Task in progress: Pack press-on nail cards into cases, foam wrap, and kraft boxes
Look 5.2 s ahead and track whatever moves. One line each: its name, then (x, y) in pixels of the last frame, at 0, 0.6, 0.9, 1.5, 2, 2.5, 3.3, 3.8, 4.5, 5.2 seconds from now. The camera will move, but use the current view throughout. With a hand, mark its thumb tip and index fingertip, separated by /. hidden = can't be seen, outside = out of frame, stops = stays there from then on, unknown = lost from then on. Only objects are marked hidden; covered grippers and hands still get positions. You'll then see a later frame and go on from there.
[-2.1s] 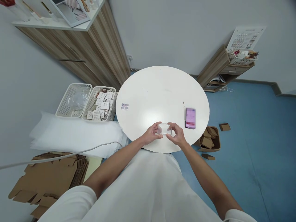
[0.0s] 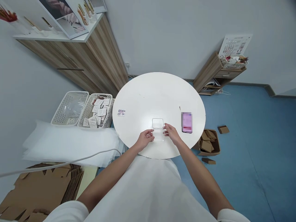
purple press-on nail card: (121, 113) (121, 113) (121, 113) (121, 113) (121, 113) (121, 113) (122, 113) (122, 113) (129, 117) (158, 141)
left hand: (155, 137)/(154, 131) (155, 138)/(154, 134) (156, 139)/(156, 138) (154, 142)/(156, 139) (153, 142)/(152, 135) (124, 125)/(123, 119) (118, 116)/(121, 110) (117, 116)/(120, 110) (125, 123)/(126, 113) (154, 147)/(156, 136)
right hand: (166, 126)/(164, 125) (164, 140)/(163, 133) (163, 140)/(163, 133) (165, 141)/(163, 136) (166, 141)/(165, 136) (145, 129)/(145, 124) (126, 117)/(127, 110) (126, 117)/(126, 110) (133, 122)/(133, 113) (163, 146)/(163, 136)

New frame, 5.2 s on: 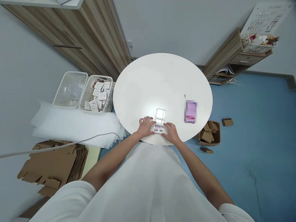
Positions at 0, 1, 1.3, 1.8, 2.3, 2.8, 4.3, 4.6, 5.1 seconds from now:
clear plastic hinged case: (160, 119) (160, 119) (160, 119) (160, 119) (160, 120) (160, 121) (165, 123) (167, 124) (167, 125)
purple press-on nail card: (158, 128) (159, 124) (159, 124) (159, 123) (159, 124) (159, 124) (165, 124) (167, 125) (167, 126)
left hand: (154, 133)/(157, 124) (154, 128)/(157, 120) (155, 128)/(157, 120) (154, 125)/(153, 118) unknown
right hand: (162, 134)/(163, 124) (163, 129)/(164, 121) (163, 129)/(163, 120) (166, 127)/(167, 120) (165, 126)/(165, 119) (166, 126)/(164, 120) (172, 122)/(169, 118) (173, 124)/(171, 119) (172, 127)/(172, 124)

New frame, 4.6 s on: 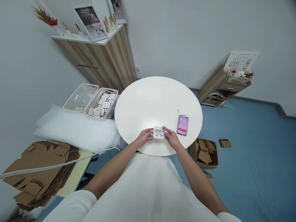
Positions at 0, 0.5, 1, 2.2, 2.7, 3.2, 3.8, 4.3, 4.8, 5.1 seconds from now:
clear plastic hinged case: (159, 133) (159, 134) (160, 134) (136, 123) (124, 113) (124, 109) stops
purple press-on nail card: (159, 133) (159, 134) (160, 134) (136, 123) (124, 113) (123, 109) stops
left hand: (154, 133)/(155, 130) (156, 136)/(155, 131) (156, 137)/(155, 132) (134, 129)/(135, 116) (121, 117)/(122, 109) (121, 113)/(122, 107) (121, 113)/(120, 105) (117, 120)/(113, 113) (106, 146)/(101, 141) (98, 142)/(91, 139)
right hand: (165, 133)/(163, 128) (164, 136)/(164, 134) (165, 136)/(166, 134) (140, 129)/(139, 121) (127, 118)/(126, 112) (126, 114)/(126, 108) (125, 114)/(126, 108) (130, 122)/(130, 117) (120, 135)/(117, 134) (105, 136)/(102, 132)

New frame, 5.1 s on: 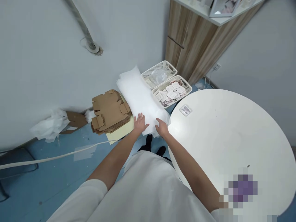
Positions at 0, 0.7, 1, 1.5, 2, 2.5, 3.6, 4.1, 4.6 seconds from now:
white foam sheet: (142, 101) (138, 96) (137, 96) (135, 95) (135, 98) (178, 110) (208, 149) (208, 146) (208, 145)
left hand: (148, 124)/(144, 116) (144, 113)/(146, 115) (139, 112)/(144, 111) (140, 120)/(143, 108) (150, 127)/(157, 120) (165, 124)/(158, 117) (192, 149)/(197, 138) (187, 154)/(198, 145) (188, 155)/(199, 144)
right hand: (157, 126)/(156, 119) (148, 115)/(150, 110) (151, 110)/(158, 106) (150, 105)/(154, 101) (151, 109)/(155, 103) (190, 125)/(191, 120) (210, 173)/(221, 170) (199, 170)/(208, 165) (200, 166)/(210, 163)

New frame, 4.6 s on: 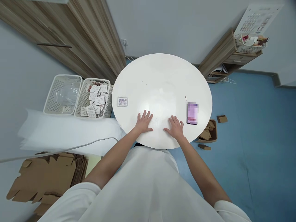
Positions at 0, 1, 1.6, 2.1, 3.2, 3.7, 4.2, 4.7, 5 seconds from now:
clear plastic hinged case: (123, 102) (124, 103) (133, 107) (158, 121) (161, 127) stops
purple press-on nail card: (123, 102) (123, 103) (133, 108) (158, 121) (162, 126) (162, 126) hidden hidden hidden
left hand: (153, 130)/(152, 115) (119, 108)/(120, 104) (128, 111)/(128, 106) (153, 126)/(155, 120) (152, 139)/(152, 136) (152, 133)/(152, 134) (151, 128)/(150, 127) (154, 133)/(160, 132) (156, 133)/(160, 132)
right hand: (165, 128)/(168, 120) (128, 109)/(126, 104) (136, 114)/(136, 108) (164, 129)/(163, 122) (170, 142)/(170, 137) (171, 139)/(170, 135) (173, 131)/(173, 135) (172, 129)/(172, 132) (170, 132)/(169, 129)

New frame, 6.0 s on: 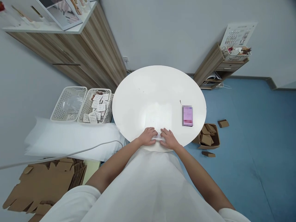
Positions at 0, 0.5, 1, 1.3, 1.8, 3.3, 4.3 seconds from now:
left hand: (155, 141)/(158, 137) (155, 132)/(157, 131) (152, 125)/(153, 123) (150, 122)/(151, 121) (154, 134)/(156, 125) (147, 124)/(148, 116) (161, 135)/(165, 126)
right hand: (161, 142)/(160, 138) (162, 133)/(161, 130) (163, 126)/(162, 124) (166, 125)/(164, 122) (160, 134)/(160, 128) (174, 124)/(177, 120) (166, 119)/(169, 117)

